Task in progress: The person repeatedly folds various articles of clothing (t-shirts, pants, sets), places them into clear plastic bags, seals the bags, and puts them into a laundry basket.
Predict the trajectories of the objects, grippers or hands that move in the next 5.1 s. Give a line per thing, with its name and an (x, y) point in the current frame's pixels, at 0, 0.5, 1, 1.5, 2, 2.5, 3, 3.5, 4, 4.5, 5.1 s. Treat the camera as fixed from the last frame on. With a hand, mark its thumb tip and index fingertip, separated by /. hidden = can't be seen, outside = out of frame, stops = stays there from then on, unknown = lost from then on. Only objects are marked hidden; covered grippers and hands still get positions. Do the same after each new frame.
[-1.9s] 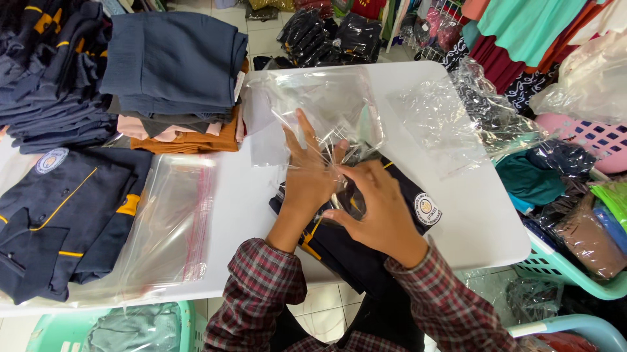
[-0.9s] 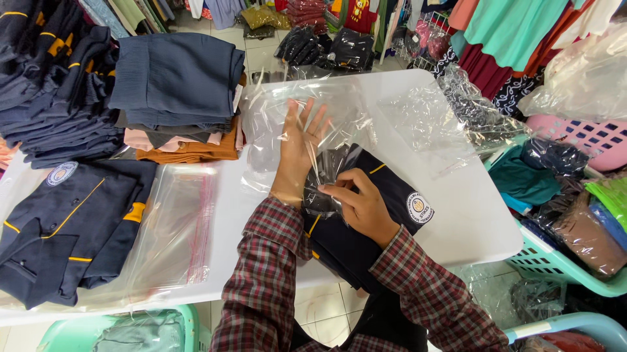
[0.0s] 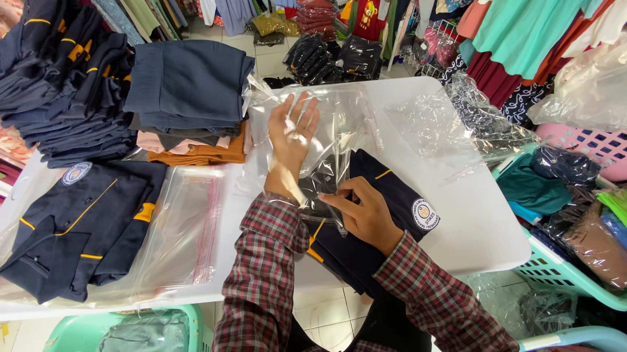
folded navy and yellow uniform set: (357, 231) (357, 231) (357, 231) (357, 231) (357, 231) (357, 231) (357, 231) (357, 231) (356, 216) (352, 216) (356, 211)
clear plastic garment bag: (304, 149) (297, 142) (301, 150) (308, 165) (310, 167) (271, 143) (277, 154) (258, 147) (268, 177) (254, 173) (223, 192)
left hand: (285, 101)/(292, 94) (272, 84)/(269, 92) (260, 88)/(287, 92) (305, 129)/(278, 113) (290, 197)/(287, 172) (246, 167)/(268, 137) (291, 173)/(294, 158) (282, 158)/(205, 143) (278, 226)/(287, 204) (271, 201)/(266, 179) (266, 177)/(263, 175)
right hand: (342, 193)/(319, 197) (326, 185)/(311, 171) (344, 114)/(361, 107) (358, 114)/(359, 117) (368, 104)/(367, 106) (315, 141)/(328, 118) (303, 151)/(299, 133) (306, 200)/(303, 171) (373, 201)/(385, 194) (382, 193)/(394, 188) (368, 183)/(382, 186)

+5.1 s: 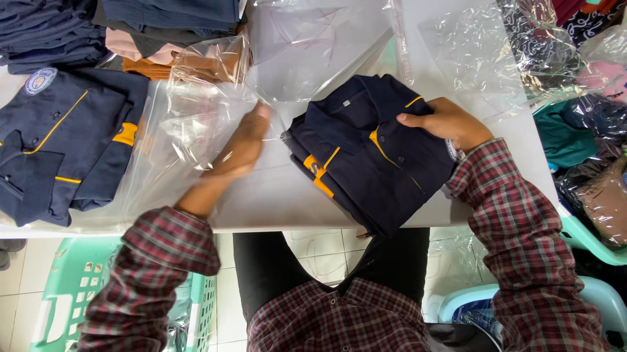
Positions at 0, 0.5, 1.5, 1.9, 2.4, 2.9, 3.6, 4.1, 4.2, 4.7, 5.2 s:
folded navy and yellow uniform set: (372, 152) (395, 132) (400, 137) (399, 117) (412, 112) (425, 121) (474, 120) (503, 125) (499, 128) (492, 128) (474, 139)
clear plastic garment bag: (216, 117) (264, 109) (295, 94) (295, 94) (295, 94) (295, 94) (280, 86) (379, 29) (359, 34) (375, 37) (371, 25)
left hand: (268, 103)/(265, 102) (304, 163)/(302, 151) (386, 120)/(365, 130) (388, 115)/(371, 106) (387, 147)/(399, 104) (406, 157)/(416, 115) (308, 132)/(317, 127) (407, 65)/(392, 5) (363, 95)/(331, 39) (353, 8)/outside (379, 37)/(351, 36)
right hand: (390, 119)/(405, 124) (432, 110)/(440, 122) (428, 124)/(427, 119) (401, 106)/(432, 90) (377, 105)/(423, 78) (408, 113)/(417, 100) (459, 129)/(473, 90) (496, 134)/(516, 98) (494, 139)/(512, 105) (489, 135)/(505, 96) (467, 157)/(476, 123)

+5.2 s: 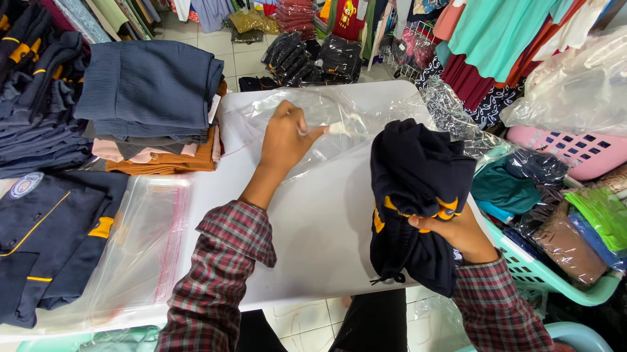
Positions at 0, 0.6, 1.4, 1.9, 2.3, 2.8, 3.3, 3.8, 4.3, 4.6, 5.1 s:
folded navy and yellow uniform set: (417, 202) (402, 214) (399, 221) (400, 225) (398, 230) (398, 233) (373, 230) (356, 217) (352, 220) (359, 218) (346, 220)
clear plastic garment bag: (309, 129) (297, 131) (299, 131) (301, 130) (298, 133) (297, 136) (297, 134) (295, 135) stops
left hand: (322, 131)/(299, 132) (295, 143)/(293, 141) (295, 157)/(302, 112) (300, 159)/(291, 107) (315, 151)/(318, 147) (306, 159)/(309, 158) (316, 174)/(339, 144) (303, 160)/(305, 144) (302, 162)/(299, 153) (313, 170)/(301, 152) (314, 172)/(322, 169)
right hand: (411, 220)/(413, 191) (405, 246)/(401, 210) (404, 250)/(398, 215) (406, 259)/(398, 227) (400, 257)/(400, 228) (403, 269)/(403, 245) (388, 263)/(372, 209) (364, 244)/(349, 203) (350, 242)/(346, 201) (349, 229)/(360, 196) (337, 240)/(345, 201)

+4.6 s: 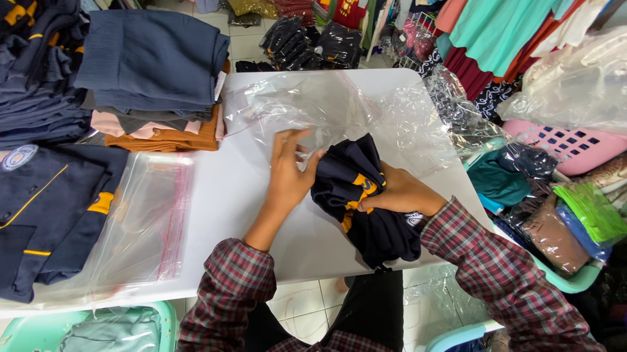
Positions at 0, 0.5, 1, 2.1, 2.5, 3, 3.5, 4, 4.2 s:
folded navy and yellow uniform set: (364, 200) (353, 202) (361, 197) (349, 200) (351, 201) (354, 201) (348, 194) stops
clear plastic garment bag: (304, 119) (304, 117) (308, 118) (319, 127) (322, 137) stops
left hand: (321, 151)/(309, 133) (322, 152)/(331, 150) (308, 160)/(322, 155) (313, 182)/(316, 181) (309, 206)/(313, 202) (299, 205)/(301, 193) (295, 208)/(303, 198) (316, 219)/(316, 208) (398, 263)/(399, 222)
right hand: (355, 211)/(365, 179) (344, 221)/(351, 184) (340, 198)/(359, 167) (369, 178)/(387, 175) (379, 188)/(396, 185) (404, 197)/(391, 178) (336, 240)/(331, 217) (356, 241)/(351, 211) (396, 181)/(391, 160)

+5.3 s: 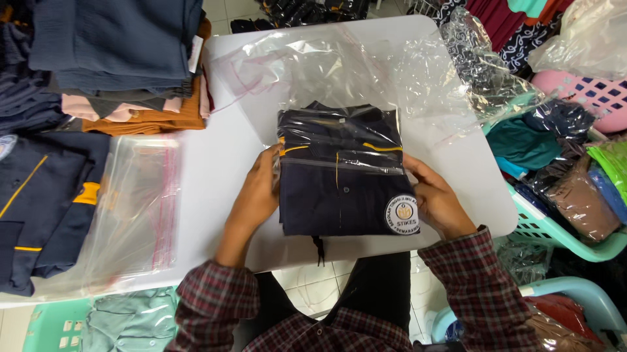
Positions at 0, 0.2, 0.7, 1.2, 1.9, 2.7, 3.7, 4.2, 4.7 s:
folded navy and yellow uniform set: (343, 171) (344, 169) (345, 160) (352, 157) (349, 105) (351, 123) (333, 127) (331, 162) (328, 182)
clear plastic garment bag: (340, 112) (347, 107) (348, 104) (350, 106) (345, 141) (351, 137) (334, 120) (329, 152) (326, 171)
left hand: (285, 181)/(284, 143) (302, 174)/(288, 135) (296, 153)/(291, 144) (295, 145)/(294, 137) (273, 129)/(277, 122) (250, 94)/(256, 90) (231, 93)/(227, 71) (253, 93)/(259, 107) (279, 105)/(277, 111)
right hand: (410, 191)/(396, 151) (378, 188)/(380, 157) (391, 157)/(395, 160) (413, 138)/(414, 147) (431, 89)/(424, 90) (471, 58)/(457, 45) (406, 55)/(404, 50) (391, 67)/(386, 72) (377, 100)/(369, 97)

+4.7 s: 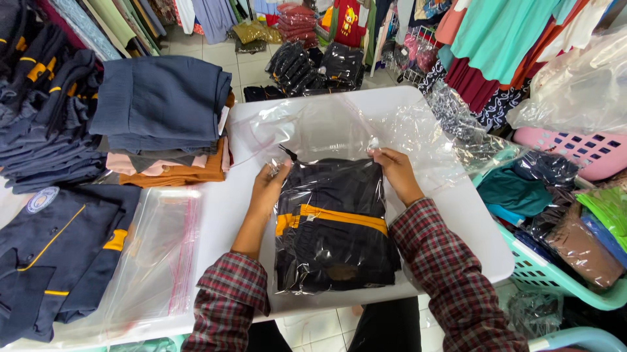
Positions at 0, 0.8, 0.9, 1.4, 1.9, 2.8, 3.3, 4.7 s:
left hand: (290, 158)/(288, 163) (348, 153)/(349, 151) (365, 148)/(368, 147) (367, 145)/(366, 147) (364, 150)/(363, 149) (365, 147)/(363, 150) (326, 124)/(325, 123) (273, 145)/(273, 146)
right hand: (374, 153)/(367, 150) (365, 149)/(365, 147) (366, 148)/(367, 145) (367, 151)/(366, 144) (386, 146)/(381, 140) (368, 150)/(366, 146) (371, 151)/(370, 149) (378, 151)/(378, 149)

